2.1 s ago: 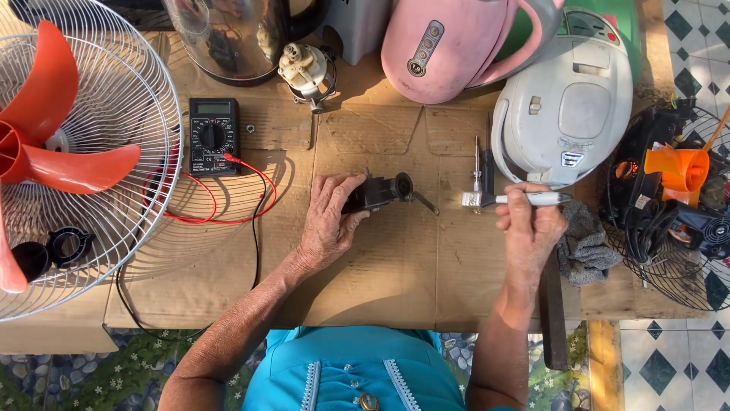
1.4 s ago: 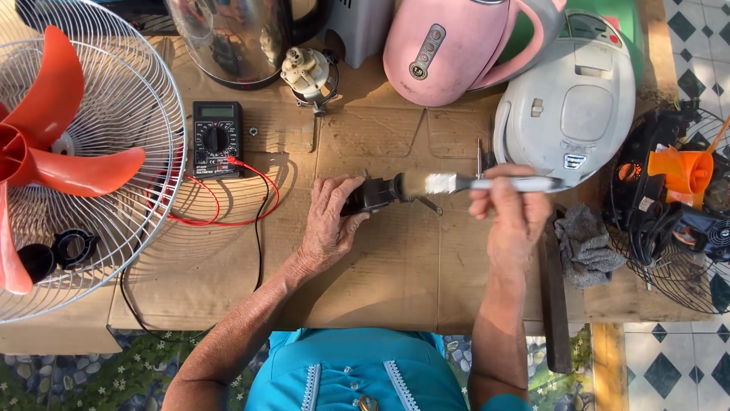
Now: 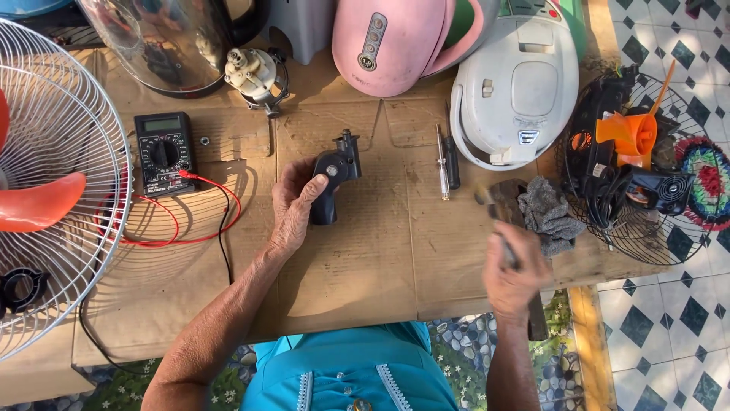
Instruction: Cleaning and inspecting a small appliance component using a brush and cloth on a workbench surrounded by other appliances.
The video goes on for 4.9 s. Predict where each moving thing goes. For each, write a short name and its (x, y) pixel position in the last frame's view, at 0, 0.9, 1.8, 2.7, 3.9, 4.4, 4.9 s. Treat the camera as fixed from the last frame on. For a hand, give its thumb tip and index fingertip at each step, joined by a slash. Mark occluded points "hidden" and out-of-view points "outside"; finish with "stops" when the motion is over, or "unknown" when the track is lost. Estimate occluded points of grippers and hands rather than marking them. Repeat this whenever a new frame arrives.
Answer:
black plastic fan neck joint with metal link: (332, 176) (321, 166) (323, 171) (329, 168) (335, 165) (334, 165) (322, 162)
small paintbrush: (501, 232) (475, 217) stops
left hand: (322, 178)/(321, 161) (319, 187)/(293, 162) (328, 193)/(299, 166) (332, 187)/(304, 161) (334, 183)/(308, 161) (334, 183)/(308, 161) (331, 185)/(300, 161)
right hand: (498, 235)/(499, 226) (368, 206)/(358, 198) (337, 182)/(350, 194) (344, 176)/(351, 141) (344, 150)/(342, 135) (345, 150)/(341, 134) (351, 183)/(339, 138)

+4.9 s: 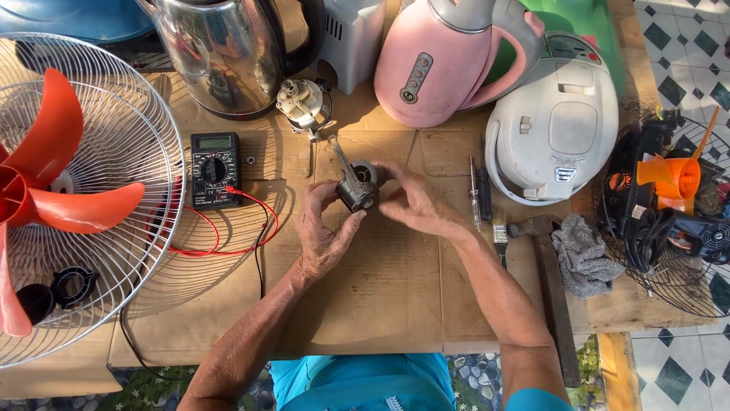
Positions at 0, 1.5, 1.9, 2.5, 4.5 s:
black plastic fan neck joint with metal link: (357, 187) outside outside hidden hidden
orange three-blade fan propeller: (676, 177) (676, 177) (676, 177) (676, 177) outside
left hand: (364, 210)/(337, 185) (389, 231)/(393, 227) (381, 232)/(386, 228) (384, 235)/(388, 232) (389, 236)/(392, 230)
right hand: (383, 209)/(374, 166) outside outside (729, 180)/outside outside

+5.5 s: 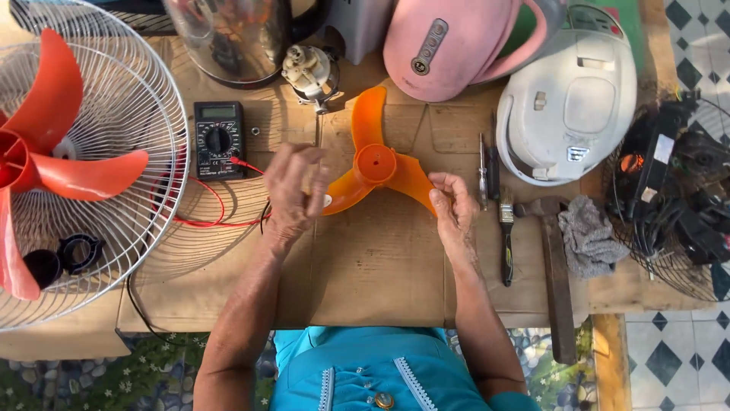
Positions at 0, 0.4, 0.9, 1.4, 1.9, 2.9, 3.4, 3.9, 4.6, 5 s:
orange three-blade fan propeller: (375, 164) (374, 167) (374, 167) (375, 166) (381, 175) (372, 165) (371, 164) (363, 158) (384, 157) (391, 151)
grey cloth: (590, 237) (590, 237) (590, 237) (589, 228) (534, 163) (422, 151) (424, 211) (378, 154) (383, 168) (352, 198)
left hand: (324, 165)/(326, 154) (374, 202)/(352, 166) (361, 200)/(348, 169) (374, 198)/(354, 163) (359, 209)/(358, 165) (364, 200)/(352, 155) (365, 200)/(349, 159) (364, 200)/(344, 164) (351, 214)/(337, 162) (317, 142)/(338, 144)
right hand: (435, 187)/(434, 176) (441, 186)/(435, 183) (629, 224)/(631, 215) (579, 238)/(605, 249) (525, 179)/(560, 160) (413, 165)/(424, 151) (418, 208)/(420, 197) (372, 163)/(380, 151) (354, 170)/(366, 166) (314, 226)/(324, 214)

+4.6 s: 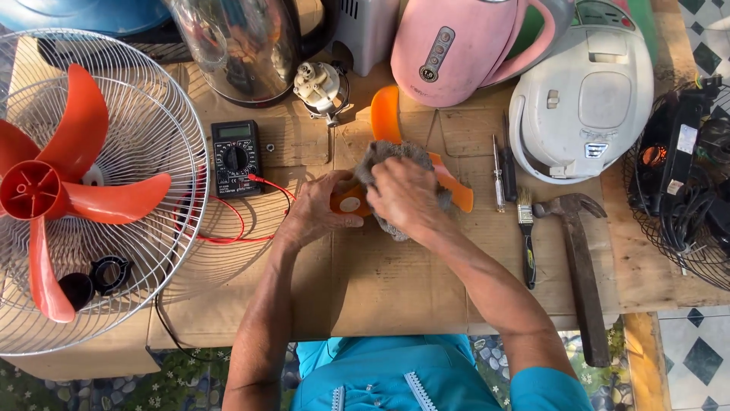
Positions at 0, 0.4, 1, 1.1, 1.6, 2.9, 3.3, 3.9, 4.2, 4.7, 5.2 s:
orange three-blade fan propeller: (397, 166) (403, 159) (408, 156) (408, 155) (407, 144) (414, 154) (404, 157) (349, 99) (363, 106) (360, 105) (395, 136)
grey cloth: (396, 177) (367, 208) (418, 216) (412, 199) (571, 195) (392, 194) (428, 133) (424, 233) (481, 327) (532, 329) (414, 185)
left hand: (367, 225)/(351, 174) (331, 157)/(351, 157) (374, 213)/(371, 177) (380, 207)/(374, 180) (352, 187)/(356, 168) (351, 179)/(361, 173) (353, 179)/(359, 163) (295, 165)/(292, 137) (307, 169)/(305, 142) (301, 176)/(301, 149) (312, 163)/(325, 147)
right hand: (367, 181)/(379, 176) (332, 239)/(341, 226) (415, 201)/(422, 179) (412, 196)/(414, 171) (580, 213)/(638, 172) (404, 197)/(397, 188) (431, 155)/(436, 149) (439, 258)/(440, 243) (502, 342)/(489, 335) (555, 344)/(542, 314) (388, 180)/(384, 174)

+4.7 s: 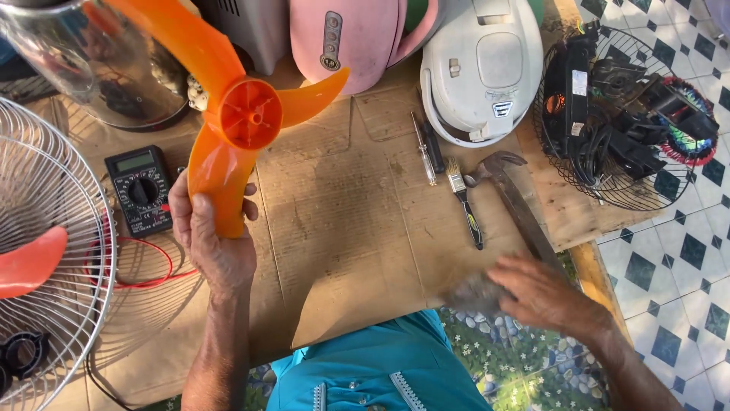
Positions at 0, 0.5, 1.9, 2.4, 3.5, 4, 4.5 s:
orange three-blade fan propeller: (250, 113) (294, 137) (294, 152) (362, 133) (582, 90) (587, 106) (595, 134)
grey cloth: (479, 293) (340, 180) (351, 179) (354, 201) (339, 211) stops
left hand: (199, 200)/(197, 171) (213, 184)/(228, 163) (229, 182)/(239, 165) (303, 163)/(314, 152) (282, 205)/(302, 184) (291, 207)/(299, 199) (312, 191)/(307, 172)
right hand: (500, 302)/(486, 276) (313, 181)/(308, 175) (387, 180)/(365, 146) (382, 144)/(373, 153) (545, 182)/(590, 163) unknown

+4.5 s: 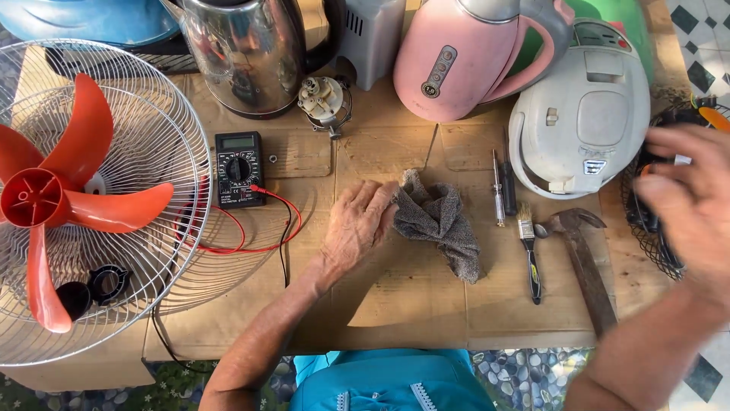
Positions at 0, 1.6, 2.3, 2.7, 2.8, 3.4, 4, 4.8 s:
grey cloth: (437, 219) (437, 219) (437, 219) (445, 233) (452, 216) (396, 203) (450, 196) (448, 182)
grey vented plastic motor cover: (370, 40) (349, 117) (341, 172) (358, 180) (360, 182) (355, 188) (366, 194) (352, 186)
left hand: (393, 201)/(393, 182) (287, 178)/(299, 139) (375, 215)/(288, 142) (389, 225)/(315, 158) (388, 229)/(322, 165) (400, 239)/(362, 181) (396, 246)/(340, 198) (385, 228)/(308, 169)
right hand: (611, 179)/(617, 127) (375, 145)/(301, 33) (399, 191)/(410, 125) (423, 206)/(426, 178) (442, 191)/(452, 162) (391, 222)/(380, 187) (438, 165)/(439, 148) (442, 158)/(459, 133)

